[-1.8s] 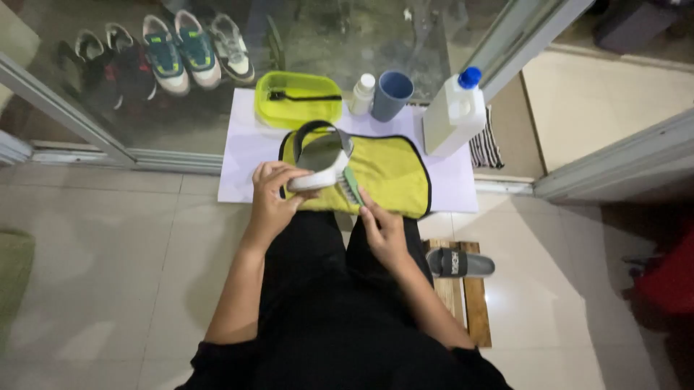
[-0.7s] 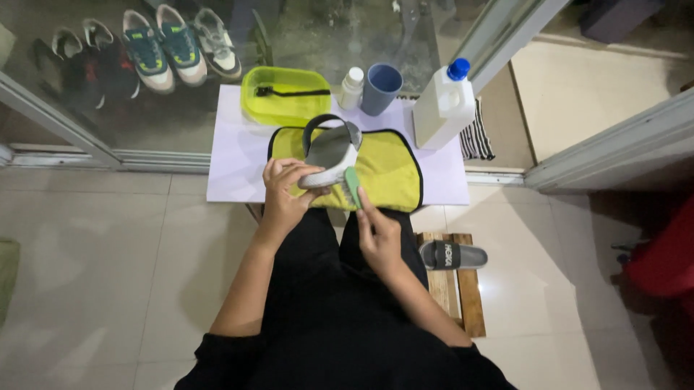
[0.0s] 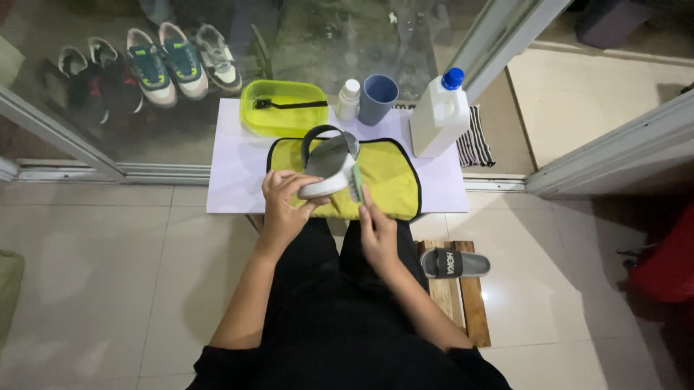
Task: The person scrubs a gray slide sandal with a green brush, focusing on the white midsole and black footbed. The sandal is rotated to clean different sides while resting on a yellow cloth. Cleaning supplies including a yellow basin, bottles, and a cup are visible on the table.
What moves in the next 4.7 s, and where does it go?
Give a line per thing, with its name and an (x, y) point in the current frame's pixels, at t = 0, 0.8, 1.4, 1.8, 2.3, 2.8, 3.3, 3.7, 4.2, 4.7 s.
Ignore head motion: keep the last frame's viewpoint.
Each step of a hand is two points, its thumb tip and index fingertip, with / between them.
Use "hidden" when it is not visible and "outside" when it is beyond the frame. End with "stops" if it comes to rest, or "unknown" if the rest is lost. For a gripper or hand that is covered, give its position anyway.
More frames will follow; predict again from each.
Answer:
gray slide sandal with white midsole: (329, 163) (329, 166) (334, 166) (335, 167) (340, 168) (341, 164) (343, 169) (339, 167) (336, 164) (329, 165)
green scrub brush: (358, 186) (358, 187) (368, 195) (374, 191) (380, 193) (352, 211) (378, 193) (371, 191) (370, 176) (353, 186)
left hand: (330, 202)/(320, 183) (333, 205)/(324, 186) (345, 206)/(334, 188) (346, 207)/(335, 188) (353, 205)/(347, 189) (349, 204)/(347, 188) (360, 209)/(349, 193) (358, 208)/(345, 192) (347, 205)/(333, 186) (328, 204)/(317, 187)
right hand: (363, 211)/(363, 189) (363, 206)/(361, 182) (372, 220)/(371, 198) (374, 220)/(373, 198) (382, 219)/(382, 197) (361, 238)/(353, 217) (380, 223)/(377, 199) (378, 219)/(376, 196) (375, 193)/(374, 173) (363, 211)/(360, 191)

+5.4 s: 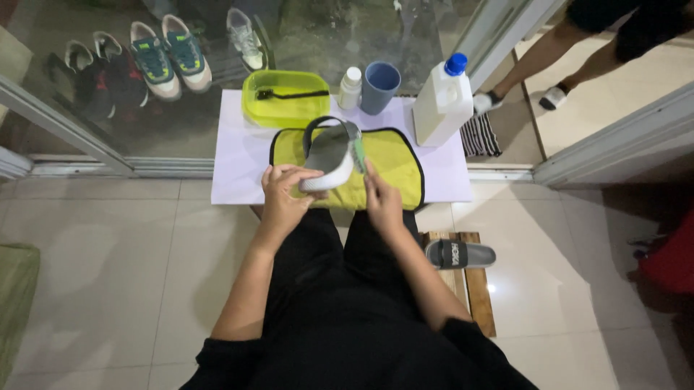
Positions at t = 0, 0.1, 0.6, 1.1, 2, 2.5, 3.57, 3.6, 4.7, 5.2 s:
gray slide sandal with white midsole: (329, 154) (328, 154) (330, 152) (338, 150) (325, 164) (326, 162) (321, 164) (323, 164) (322, 166) (333, 163)
green scrub brush: (360, 157) (350, 177) (348, 187) (347, 196) (373, 191) (369, 197) (379, 189) (367, 198) (374, 194) (399, 175)
left hand: (326, 196)/(320, 177) (328, 195)/(320, 178) (330, 194)/(320, 177) (339, 191)/(337, 172) (373, 184)/(366, 172) (373, 189)/(365, 181) (375, 196)/(362, 186) (373, 193)/(360, 185) (371, 200)/(356, 185) (396, 201)/(385, 181)
right hand: (367, 181)/(365, 161) (360, 204)/(356, 181) (359, 212)/(356, 190) (358, 218)/(356, 202) (383, 218)/(379, 197) (385, 225)/(379, 205) (388, 220)/(384, 199) (382, 228)/(378, 207) (387, 222)/(383, 198) (409, 185)/(398, 187)

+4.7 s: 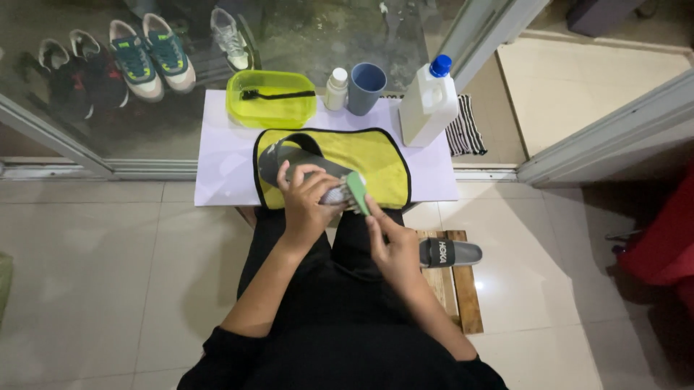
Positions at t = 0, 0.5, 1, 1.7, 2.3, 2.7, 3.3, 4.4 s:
gray slide sandal with white midsole: (306, 167) (317, 163) (327, 152) (307, 152) (301, 153) (298, 148) (298, 151) (311, 158)
green scrub brush: (358, 194) (384, 174) (392, 179) (393, 159) (320, 109) (280, 101) (286, 98) (358, 171)
left hand: (356, 200)/(341, 185) (381, 200)/(370, 181) (353, 175)/(345, 153) (343, 165)/(337, 149) (314, 170)/(310, 140) (296, 164)/(291, 139) (294, 174)/(286, 139) (331, 177)/(335, 158)
right hand: (372, 222)/(367, 198) (393, 184)/(383, 186) (400, 186)/(390, 189) (398, 173)/(399, 162) (331, 123)/(330, 111) (288, 105)/(289, 101) (296, 104)/(296, 101) (367, 195)/(365, 179)

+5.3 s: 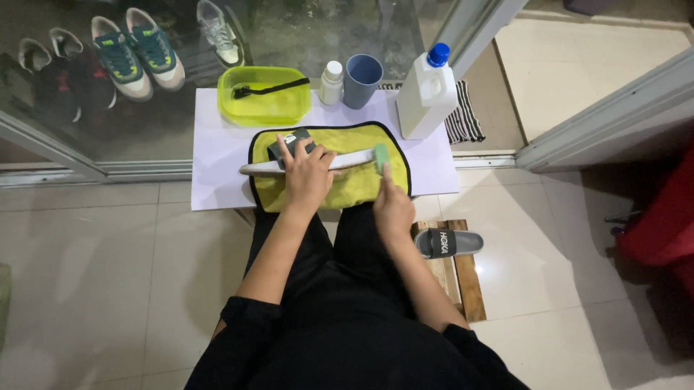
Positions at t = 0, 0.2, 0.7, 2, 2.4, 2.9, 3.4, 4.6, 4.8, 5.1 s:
green scrub brush: (382, 160) (365, 170) (359, 175) (350, 174) (349, 170) (372, 156) (349, 172) (385, 160) (361, 171) (368, 172)
right hand: (381, 186)/(382, 165) (370, 196)/(367, 176) (367, 203)/(364, 184) (353, 205)/(350, 190) (355, 201)/(353, 187) (374, 185)/(373, 160) (355, 202)/(353, 188) (385, 184)/(387, 165) (368, 200)/(365, 177) (372, 198)/(369, 177)

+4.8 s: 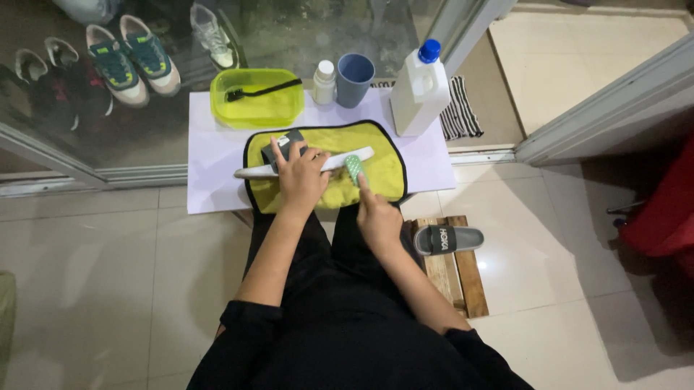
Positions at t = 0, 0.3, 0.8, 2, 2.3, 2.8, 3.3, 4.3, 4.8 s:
green scrub brush: (355, 170) (361, 170) (371, 165) (377, 155) (358, 161) (377, 154) (343, 178) (365, 172) (371, 158)
right hand: (362, 199)/(358, 176) (366, 197)/(363, 176) (374, 190)/(372, 169) (381, 177)/(380, 160) (363, 186)/(361, 175) (378, 177)/(377, 158) (352, 202)/(347, 182) (366, 201)/(368, 176) (370, 188)/(374, 163)

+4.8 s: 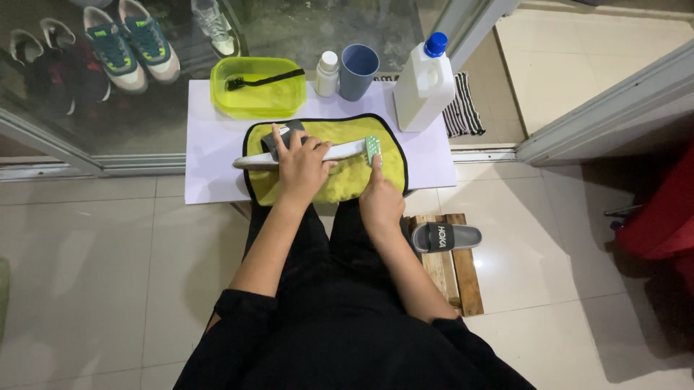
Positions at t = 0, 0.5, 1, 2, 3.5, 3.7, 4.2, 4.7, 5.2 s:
gray slide sandal with white midsole: (300, 151) (299, 150) (301, 148) (300, 148) (301, 149) (298, 149) (300, 148) (308, 142) (329, 137)
green scrub brush: (373, 152) (374, 155) (385, 149) (371, 152) (372, 153) (371, 143) (379, 146) (392, 145) (393, 140)
left hand: (332, 164)/(329, 147) (331, 165)/(329, 148) (345, 160)/(340, 142) (343, 159)/(340, 143) (343, 161)/(339, 144) (343, 159)/(340, 143) (343, 158)/(339, 142) (352, 154)/(351, 134) (359, 161)/(361, 142)
right hand: (371, 182)/(376, 157) (372, 185)/(376, 157) (388, 174)/(391, 157) (375, 176)/(371, 157) (374, 176)/(372, 162) (373, 167)/(372, 152) (387, 158)/(385, 148) (398, 156)/(393, 148) (397, 167)/(400, 143)

